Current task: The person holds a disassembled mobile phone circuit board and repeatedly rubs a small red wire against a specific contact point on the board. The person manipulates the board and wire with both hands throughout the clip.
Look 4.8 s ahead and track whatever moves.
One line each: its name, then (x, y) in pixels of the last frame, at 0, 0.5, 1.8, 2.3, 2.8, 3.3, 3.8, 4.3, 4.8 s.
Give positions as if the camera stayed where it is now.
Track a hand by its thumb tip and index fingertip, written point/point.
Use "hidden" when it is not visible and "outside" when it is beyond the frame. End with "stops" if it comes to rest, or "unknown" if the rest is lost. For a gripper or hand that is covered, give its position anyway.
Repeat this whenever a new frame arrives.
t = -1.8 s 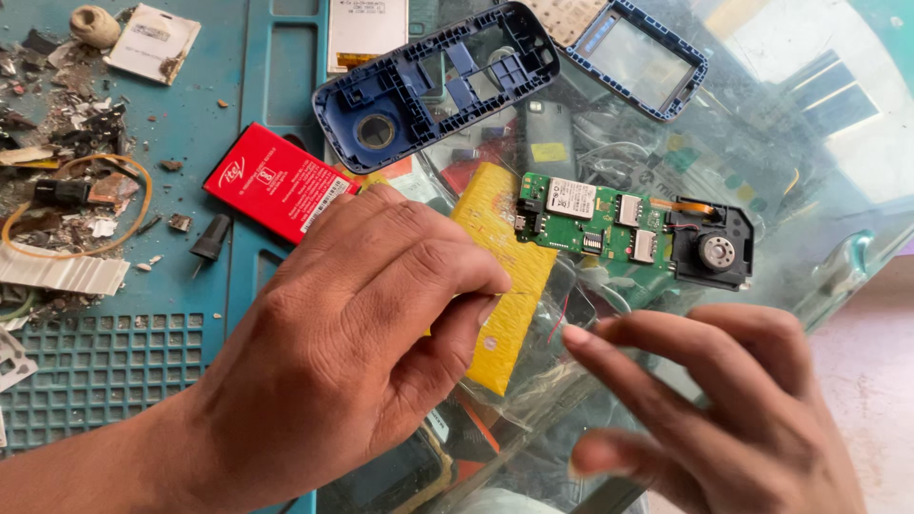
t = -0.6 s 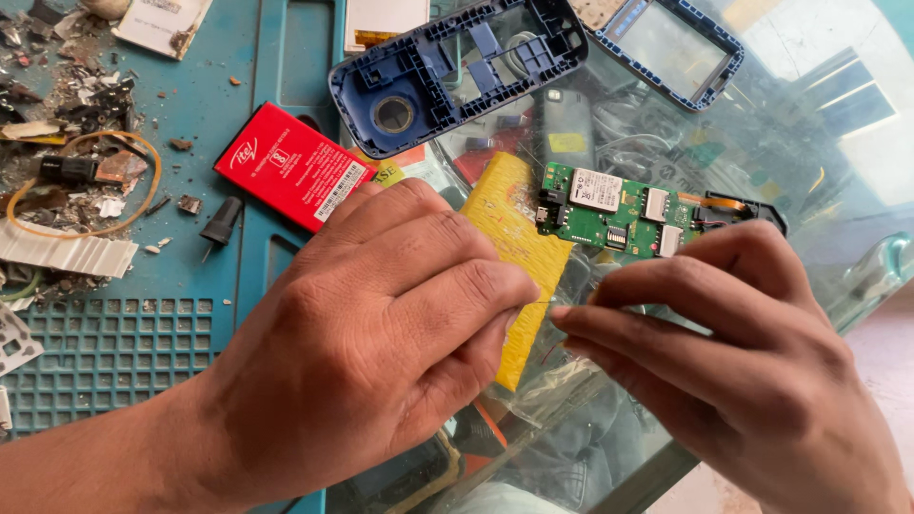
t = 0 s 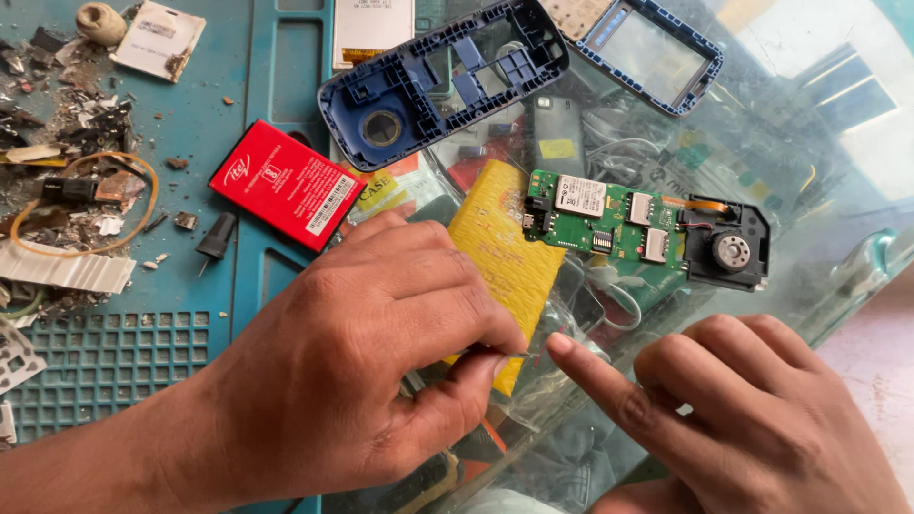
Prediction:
green phone circuit board with black speaker: (644, 228) (633, 233) (617, 237) stops
small thin red wire: (528, 354) (526, 335) hidden hidden hidden hidden hidden hidden hidden
left hand: (498, 370)/(496, 354) (497, 343)/(502, 327) (519, 385)/(536, 350) (508, 395)/(535, 349) (508, 398)/(544, 335) (507, 401)/(544, 335) (512, 411)/(540, 365) (495, 400)/(543, 358) (505, 398)/(547, 341)
right hand: (598, 499)/(565, 345) (639, 455)/(636, 244) (624, 468)/(564, 336) (622, 472)/(566, 328) (641, 457)/(569, 321) (596, 513)/(573, 321) (621, 482)/(572, 316) (599, 498)/(569, 321) (593, 506)/(573, 323)

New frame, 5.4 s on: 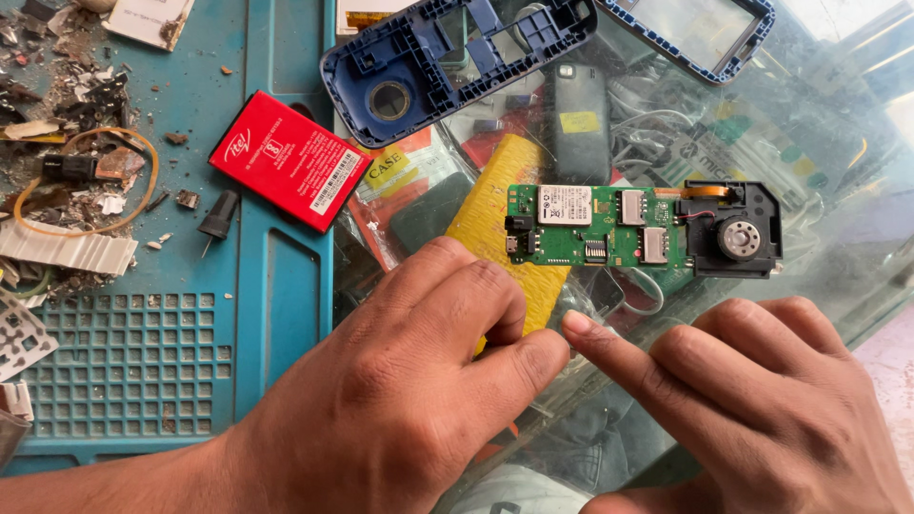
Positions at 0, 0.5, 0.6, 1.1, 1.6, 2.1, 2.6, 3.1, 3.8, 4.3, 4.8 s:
small thin red wire: hidden hidden hidden hidden hidden hidden (547, 328) (559, 352) (556, 341) stops
left hand: (516, 404)/(557, 344) (512, 400)/(558, 358) (516, 398)/(555, 352) (507, 401)/(553, 348) (510, 402)/(552, 343) (520, 409)/(559, 355) (501, 359)/(527, 308) (494, 379)/(532, 339) (493, 377)/(548, 332) (488, 368)/(541, 329) (498, 377)/(547, 339)
right hand: (582, 498)/(584, 312) (582, 503)/(587, 314) (581, 500)/(587, 314) (582, 499)/(583, 312) (582, 499)/(585, 314) (583, 500)/(586, 317) outside/(577, 308) outside/(578, 313) (556, 507)/(569, 316) stops

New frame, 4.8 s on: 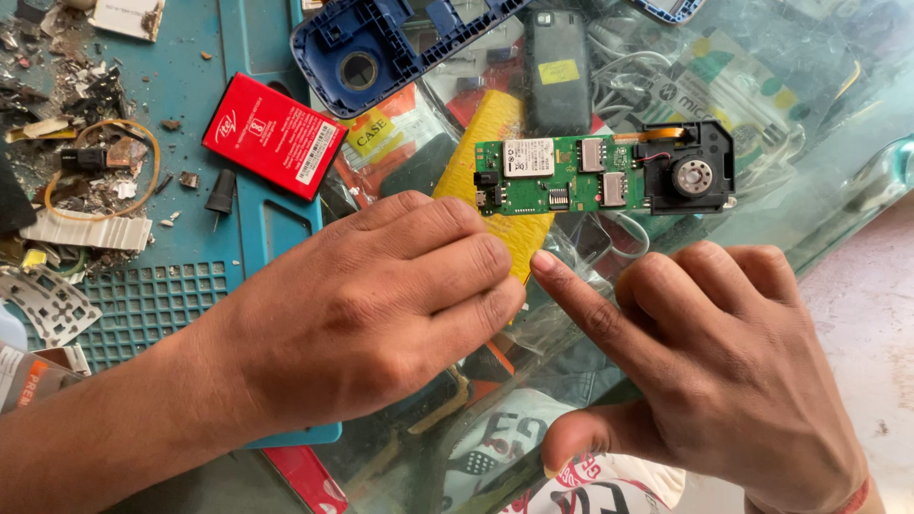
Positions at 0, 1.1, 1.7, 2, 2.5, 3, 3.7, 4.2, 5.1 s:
small thin red wire: (528, 283) (525, 283) (521, 309) (532, 302) (525, 301) (534, 305) (536, 300) (528, 302) (525, 300)
left hand: (471, 322)/(514, 284) (462, 354)/(501, 323) (450, 331)/(486, 286) (458, 334)/(493, 285) (459, 329)/(489, 288) (465, 330)/(495, 289) (458, 335)/(492, 287) (454, 333)/(484, 287) (477, 330)/(496, 286)
right hand: (538, 439)/(539, 262) (547, 434)/(549, 258) (564, 405)/(571, 261) (582, 345)/(563, 280) (620, 315)/(557, 266) (611, 325)/(576, 279) (630, 309)/(578, 271) (616, 329)/(569, 285) (585, 314)/(559, 284)

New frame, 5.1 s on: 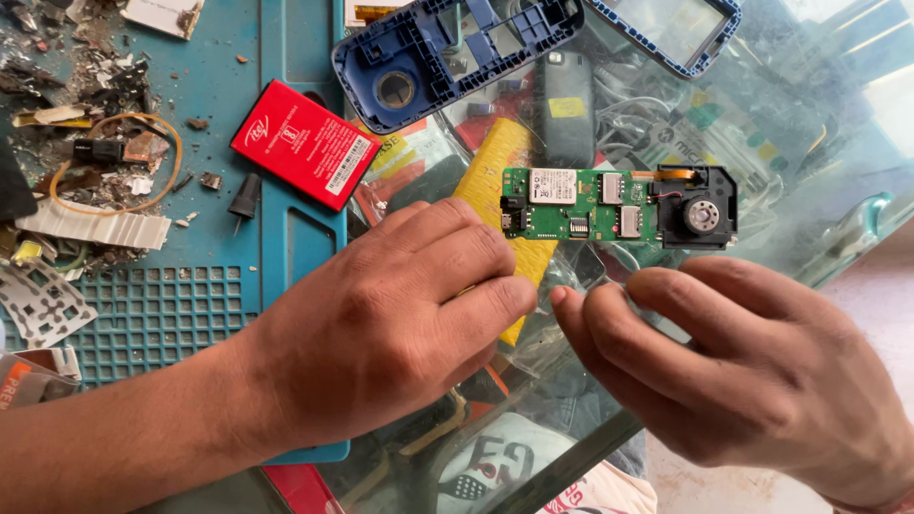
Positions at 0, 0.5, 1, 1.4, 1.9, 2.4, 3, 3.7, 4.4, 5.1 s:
small thin red wire: (546, 310) (553, 314) hidden hidden hidden hidden hidden hidden (558, 299) (537, 273)
left hand: (501, 336)/(524, 293) (511, 354)/(539, 318) (516, 345)/(536, 315) (518, 348)/(540, 314) (523, 362)/(536, 332) (517, 380)/(515, 350) (486, 369)/(511, 339) (489, 336)/(516, 292) (492, 301)/(510, 283) (493, 279)/(515, 258)
right hand: (599, 326)/(576, 296) (600, 332)/(576, 299) (598, 334)/(573, 298) (592, 344)/(576, 309) (598, 342)/(576, 312) (612, 348)/(577, 308) (618, 360)/(576, 305) (605, 333)/(598, 289) (620, 319)/(614, 274) (575, 306)/(561, 262)

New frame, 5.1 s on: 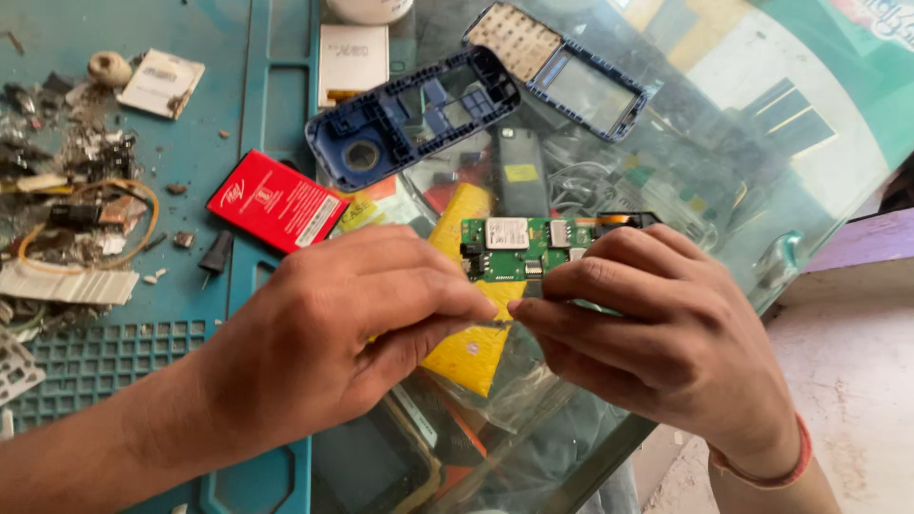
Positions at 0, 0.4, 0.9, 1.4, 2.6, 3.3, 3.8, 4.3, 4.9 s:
left hand: (461, 326)/(480, 305) (460, 336)/(488, 311) (457, 356)/(502, 318) (467, 354)/(490, 314) (460, 336)/(482, 310) stops
right hand: (542, 350)/(524, 308) (544, 336)/(524, 301) (562, 341)/(523, 306) (567, 350)/(524, 305) (570, 345)/(520, 306) (547, 325)/(525, 283) (558, 322)/(525, 285) (544, 334)/(544, 305) (540, 334)/(543, 303)

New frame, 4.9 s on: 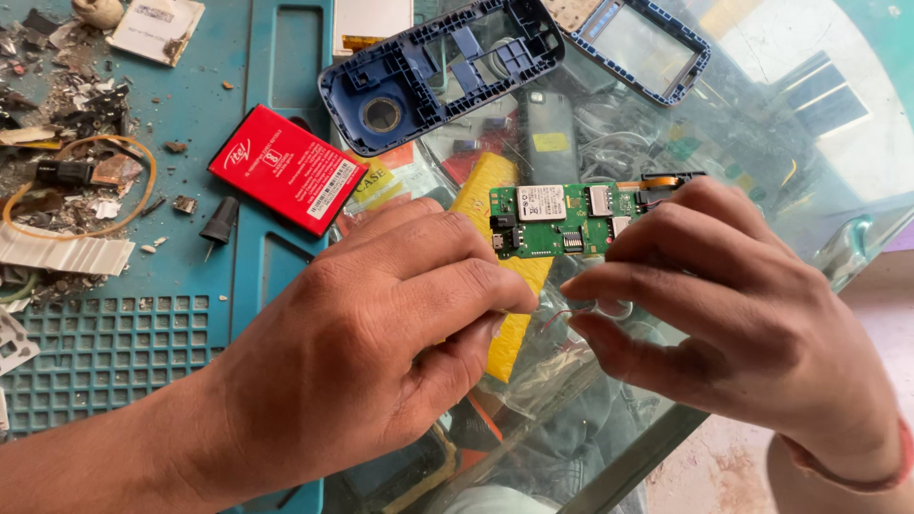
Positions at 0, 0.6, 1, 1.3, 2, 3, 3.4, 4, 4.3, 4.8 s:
right hand: (571, 324)/(579, 291) (572, 324)/(578, 294) (638, 350)/(571, 277) (625, 336)/(581, 285) (623, 358)/(561, 284) (605, 368)/(557, 296) (609, 376)/(561, 302) (586, 342)/(581, 290) (651, 366)/(582, 278) (647, 356)/(583, 292)

